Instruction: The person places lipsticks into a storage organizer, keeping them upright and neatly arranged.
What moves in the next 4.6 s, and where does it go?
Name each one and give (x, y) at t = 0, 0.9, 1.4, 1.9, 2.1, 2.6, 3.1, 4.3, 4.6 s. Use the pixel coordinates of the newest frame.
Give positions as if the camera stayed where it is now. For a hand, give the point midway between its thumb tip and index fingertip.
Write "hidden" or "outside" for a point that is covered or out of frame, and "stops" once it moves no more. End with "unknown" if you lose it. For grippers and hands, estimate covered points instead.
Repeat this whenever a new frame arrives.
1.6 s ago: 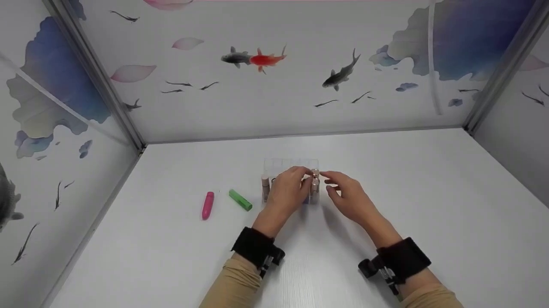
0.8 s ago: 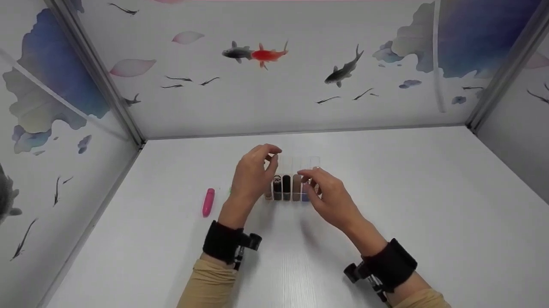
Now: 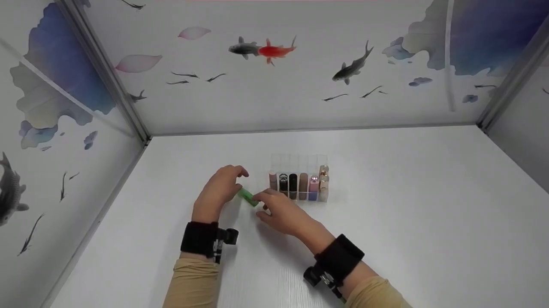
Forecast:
green lipstick tube: (247, 196) (244, 198) (253, 194) (277, 187) (283, 182) (299, 172) (313, 166) (317, 169) (316, 171)
left hand: (248, 182) (247, 196) (256, 191) (280, 178) (290, 171) (304, 163) (318, 155) (318, 159) (317, 162)
right hand: (259, 208) (256, 203) (264, 200) (281, 190) (287, 182) (303, 167) (318, 156) (323, 161) (322, 165)

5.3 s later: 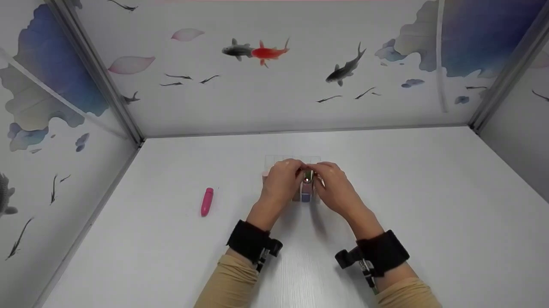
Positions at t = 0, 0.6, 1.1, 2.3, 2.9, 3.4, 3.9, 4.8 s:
pink lipstick tube: (207, 202) (207, 202) (207, 202) (207, 202) (207, 202) (211, 202) (235, 202) (263, 172)
left hand: (309, 171) (309, 173) (306, 170) (258, 166) (212, 188) (214, 209) (241, 202) (264, 166)
right hand: (313, 172) (312, 176) (310, 175) (289, 179) (252, 196) (238, 207) (244, 201) (268, 177)

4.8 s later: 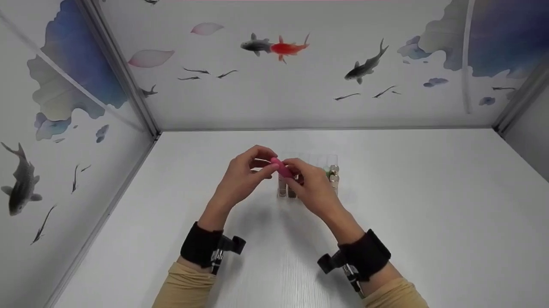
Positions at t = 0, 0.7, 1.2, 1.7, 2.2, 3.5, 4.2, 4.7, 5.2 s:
pink lipstick tube: (282, 169) (315, 158) (319, 158) (318, 163) (316, 166) (316, 169) (316, 169) (315, 170) (313, 175)
left hand: (282, 163) (319, 151) (322, 154) (322, 159) (319, 163) (318, 171) stops
right hand: (285, 174) (316, 156) (322, 154) (324, 157) (323, 162) (321, 167) stops

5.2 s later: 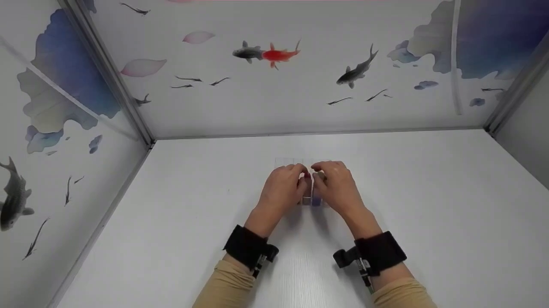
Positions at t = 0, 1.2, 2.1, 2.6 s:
left hand: (308, 177) (278, 171) unknown
right hand: (318, 172) (364, 188) unknown

